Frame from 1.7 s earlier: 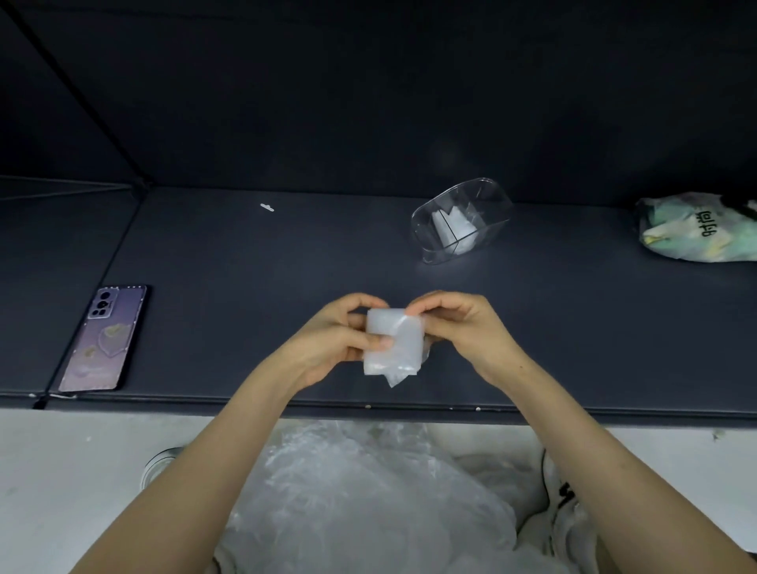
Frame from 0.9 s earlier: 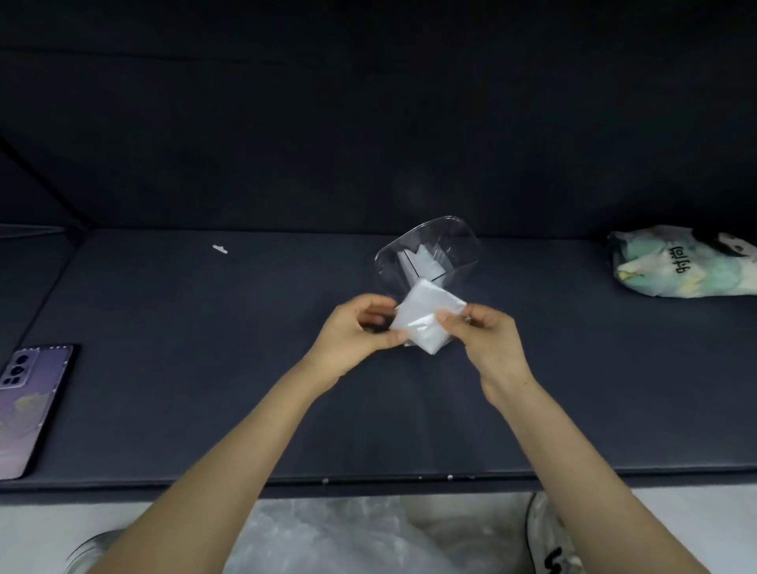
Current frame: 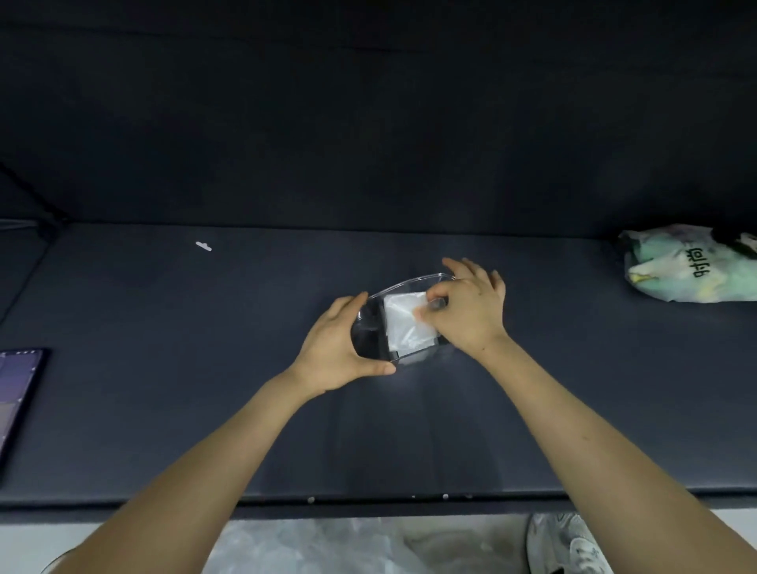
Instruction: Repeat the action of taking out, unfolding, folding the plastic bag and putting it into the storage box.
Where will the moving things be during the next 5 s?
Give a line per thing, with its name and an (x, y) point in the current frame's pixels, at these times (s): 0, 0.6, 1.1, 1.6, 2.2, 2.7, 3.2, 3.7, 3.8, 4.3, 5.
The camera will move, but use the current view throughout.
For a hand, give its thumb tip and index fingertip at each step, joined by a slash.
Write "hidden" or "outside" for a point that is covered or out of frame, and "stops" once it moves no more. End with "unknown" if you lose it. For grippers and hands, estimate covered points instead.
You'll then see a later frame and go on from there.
translucent white plastic bag: (409, 323) (384, 363) (380, 372) (379, 375) (372, 376) (376, 377) (370, 375) (379, 365) (381, 349) (386, 292) (386, 292)
clear plastic storage box: (408, 317) (382, 359) (376, 367) (371, 372) (365, 373) (363, 374) (360, 374) (372, 361) (380, 346) (387, 294) (387, 294)
left hand: (394, 369)/(362, 289) (375, 409)/(347, 319) (372, 413)/(347, 321) (372, 415)/(350, 323) (365, 416)/(345, 323) (365, 416)/(345, 323) (365, 414)/(347, 322) (367, 401)/(349, 314) (369, 387)/(349, 304) (346, 344)/(319, 293) outside/(345, 557)
right hand: (424, 301)/(421, 302) (400, 352)/(398, 319) (375, 375)/(388, 346) (372, 391)/(377, 352) (363, 390)/(362, 348) (371, 386)/(378, 351) (357, 385)/(365, 352) (379, 369)/(384, 330) (391, 366)/(397, 325) (393, 545)/(422, 532) (414, 503)/(435, 519)

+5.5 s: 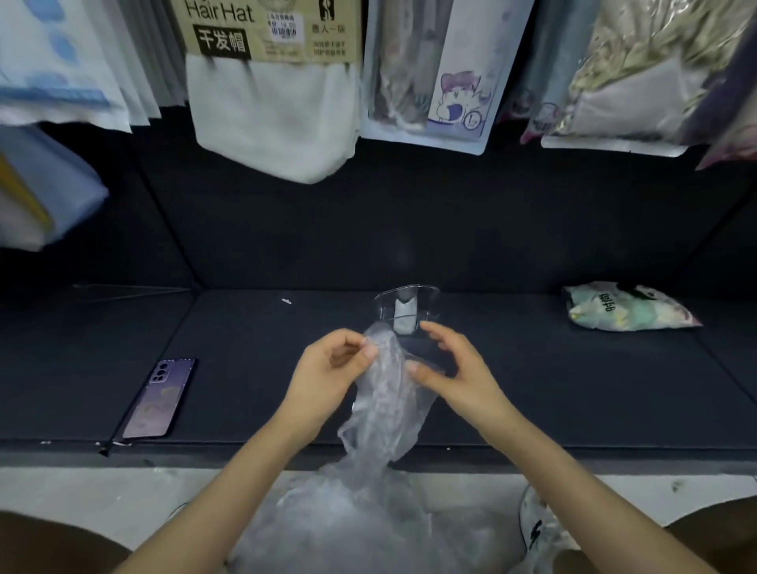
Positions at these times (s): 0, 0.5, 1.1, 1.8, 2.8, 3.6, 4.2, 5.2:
translucent white plastic bag: (384, 400) (332, 391) (319, 394) (370, 432) (319, 400) (337, 391) (345, 371) (344, 356)
left hand: (375, 350)/(376, 355) (311, 341)/(310, 346) (257, 346)/(257, 352) (376, 372)/(370, 363) (270, 325)/(268, 339) (261, 336)/(263, 337) (283, 320)/(289, 326) (307, 396)/(311, 394)
right hand: (403, 364)/(411, 326) (371, 384)/(371, 353) (374, 373)/(374, 364) (354, 349)/(347, 355) (405, 365)/(401, 351) (444, 349)/(446, 375) (441, 323)/(435, 326) (374, 393)/(375, 397)

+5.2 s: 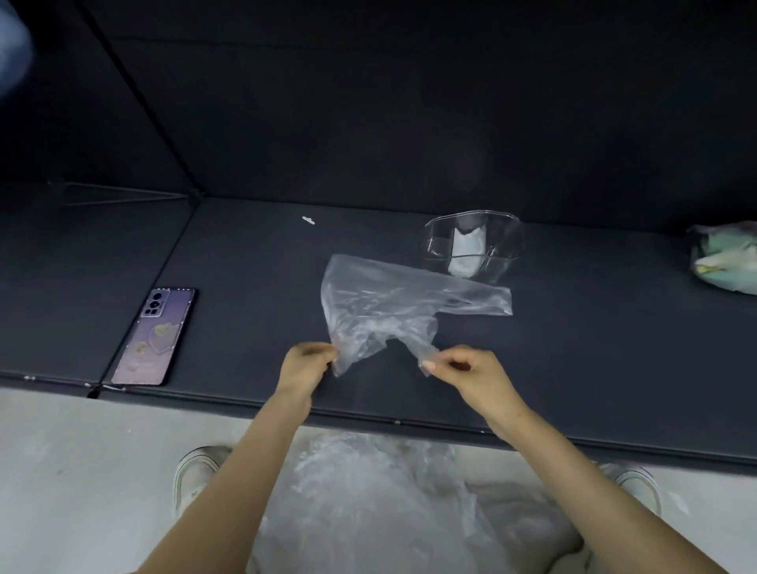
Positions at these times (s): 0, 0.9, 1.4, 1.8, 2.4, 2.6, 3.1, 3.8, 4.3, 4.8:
translucent white plastic bag: (384, 308) (377, 331) (378, 338) (381, 344) (376, 351) (379, 355) (365, 349) (378, 342) stops
left hand: (333, 352)/(338, 353) (284, 352)/(292, 354) (305, 371)/(298, 372) (309, 387)/(296, 379) (325, 392)/(322, 370) (327, 390)/(327, 380) (330, 325)/(325, 309) (340, 291)/(339, 270) (353, 373)/(346, 344) (350, 362)/(355, 343)
right hand: (424, 363)/(424, 369) (475, 392)/(486, 377) (491, 375)/(485, 372) (487, 405)/(492, 394) (345, 332)/(351, 311) (315, 318)/(324, 292) (363, 304)/(380, 285) (413, 284)/(420, 262) (448, 354)/(458, 337) (418, 401)/(418, 411)

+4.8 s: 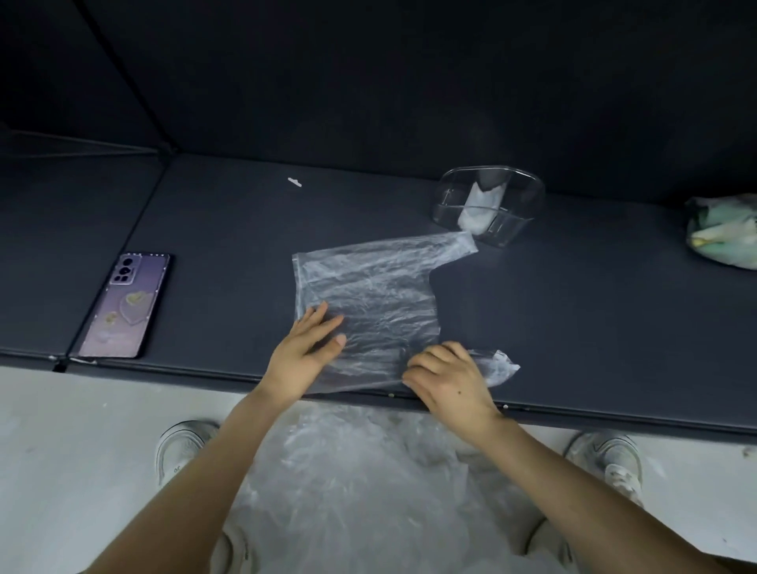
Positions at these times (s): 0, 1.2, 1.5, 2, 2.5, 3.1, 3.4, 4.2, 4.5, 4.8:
translucent white plastic bag: (371, 314) (402, 355) (418, 358) (409, 344) (406, 344) (421, 344) (416, 346) (404, 353) stops
left hand: (342, 334)/(347, 314) (340, 323)/(329, 315) (391, 337)/(376, 306) (396, 344)/(380, 311) (399, 343)/(381, 307) (401, 341)/(371, 294) (383, 338)/(372, 298) (352, 334)/(359, 348) (335, 327)/(335, 338) (341, 326)/(331, 319)
right hand: (412, 373)/(412, 383) (431, 323)/(439, 330) (429, 321)/(438, 328) (420, 346)/(422, 324) (415, 343)/(417, 316) (453, 369)/(459, 377) (442, 386)/(449, 380) (435, 332)/(435, 341) (433, 328)/(437, 339) (435, 325)/(448, 349)

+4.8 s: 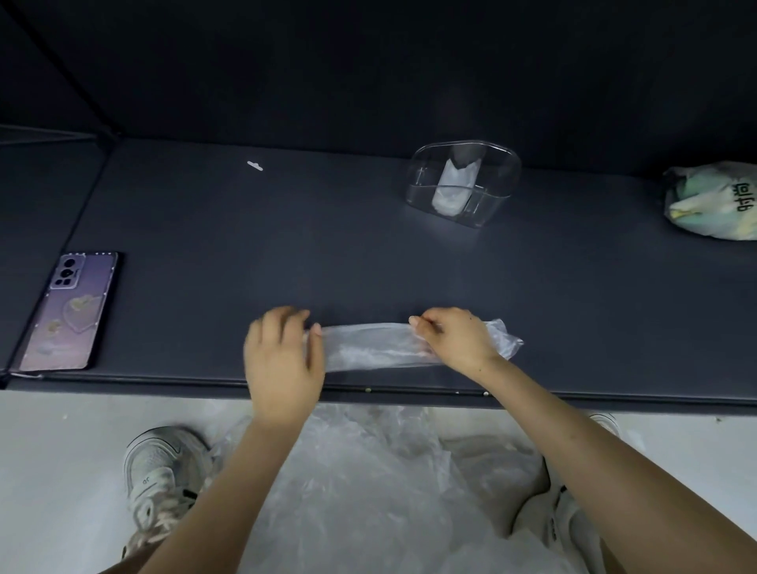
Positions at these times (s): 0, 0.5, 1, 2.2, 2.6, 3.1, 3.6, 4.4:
translucent white plastic bag: (378, 346) (394, 348) (407, 350) (403, 348) (398, 361) (375, 316) (390, 331) (369, 332)
left hand: (309, 322)/(300, 314) (375, 349)/(353, 314) (375, 353)/(357, 312) (373, 342)/(370, 316) (411, 383)/(413, 352) (386, 330)/(399, 336) (395, 356)/(387, 325) (346, 321)/(333, 291)
right hand: (412, 314)/(426, 338) (430, 306)/(427, 303) (480, 326)/(485, 308) (444, 349)/(455, 347) (434, 369)/(450, 372) (399, 319)/(396, 319) (400, 326)/(395, 329) (374, 330)/(410, 348)

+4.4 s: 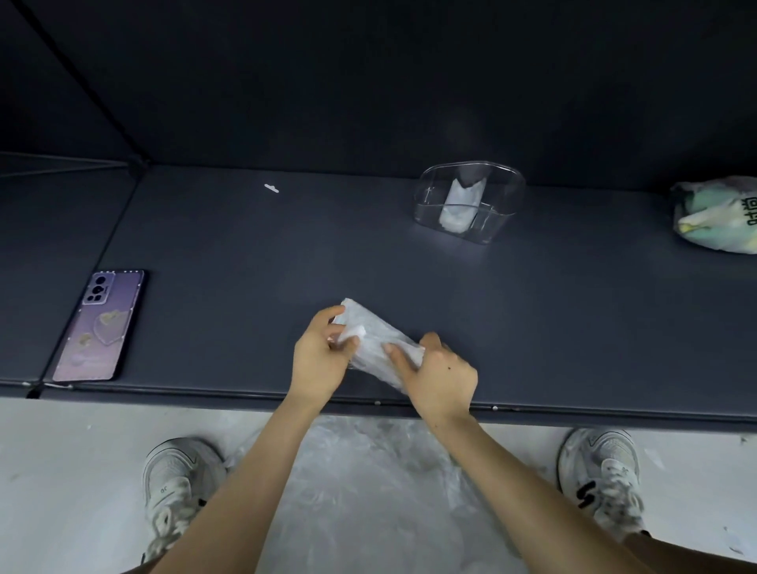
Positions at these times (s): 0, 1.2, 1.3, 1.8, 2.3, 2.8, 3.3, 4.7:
translucent white plastic bag: (378, 346) (387, 352) (383, 352) (396, 354) (395, 352) (391, 355) (400, 348) (405, 352)
left hand: (356, 335)/(344, 306) (356, 332)/(357, 328) (345, 336)/(346, 322) (385, 350)/(378, 323) (389, 351)/(381, 323) (372, 348)/(370, 319) (378, 340)/(368, 302) (362, 306)/(409, 351)
right hand: (383, 344)/(419, 362) (411, 360)/(413, 334) (409, 361)/(413, 335) (410, 359)/(414, 334) (406, 342)/(416, 319) (409, 341)/(421, 311) (437, 346)/(439, 357) (425, 326)/(419, 318)

